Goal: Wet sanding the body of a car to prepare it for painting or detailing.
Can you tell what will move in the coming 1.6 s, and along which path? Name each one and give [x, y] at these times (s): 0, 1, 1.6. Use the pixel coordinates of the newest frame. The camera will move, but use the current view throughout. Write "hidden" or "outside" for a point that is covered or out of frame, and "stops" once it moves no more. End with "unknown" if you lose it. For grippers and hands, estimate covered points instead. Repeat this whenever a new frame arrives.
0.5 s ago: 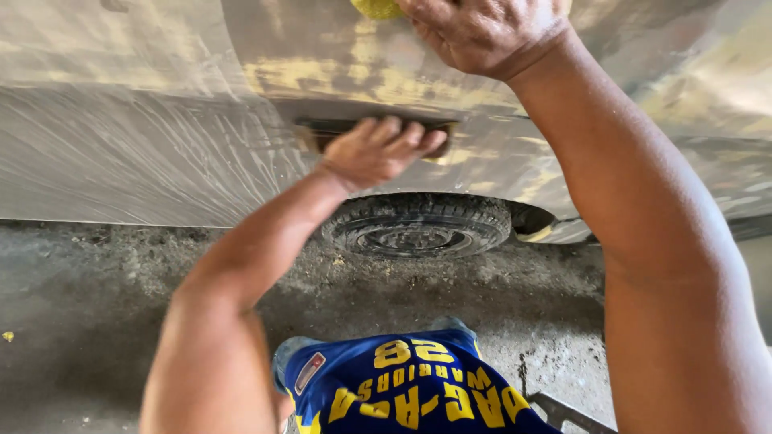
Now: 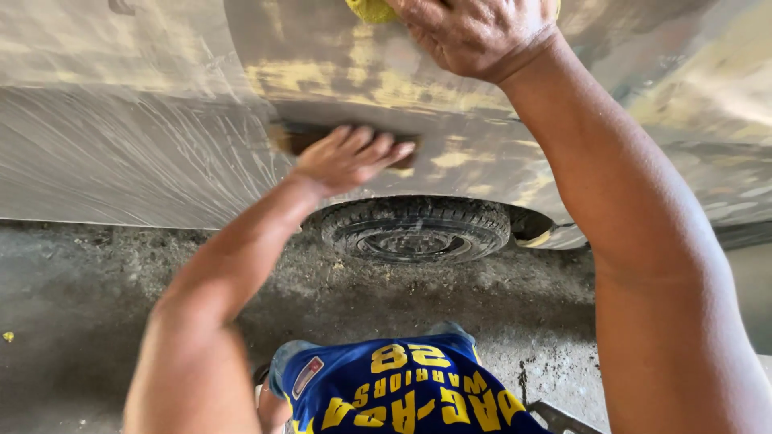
yellow and gray cloth: hidden [428, 71] [412, 43]

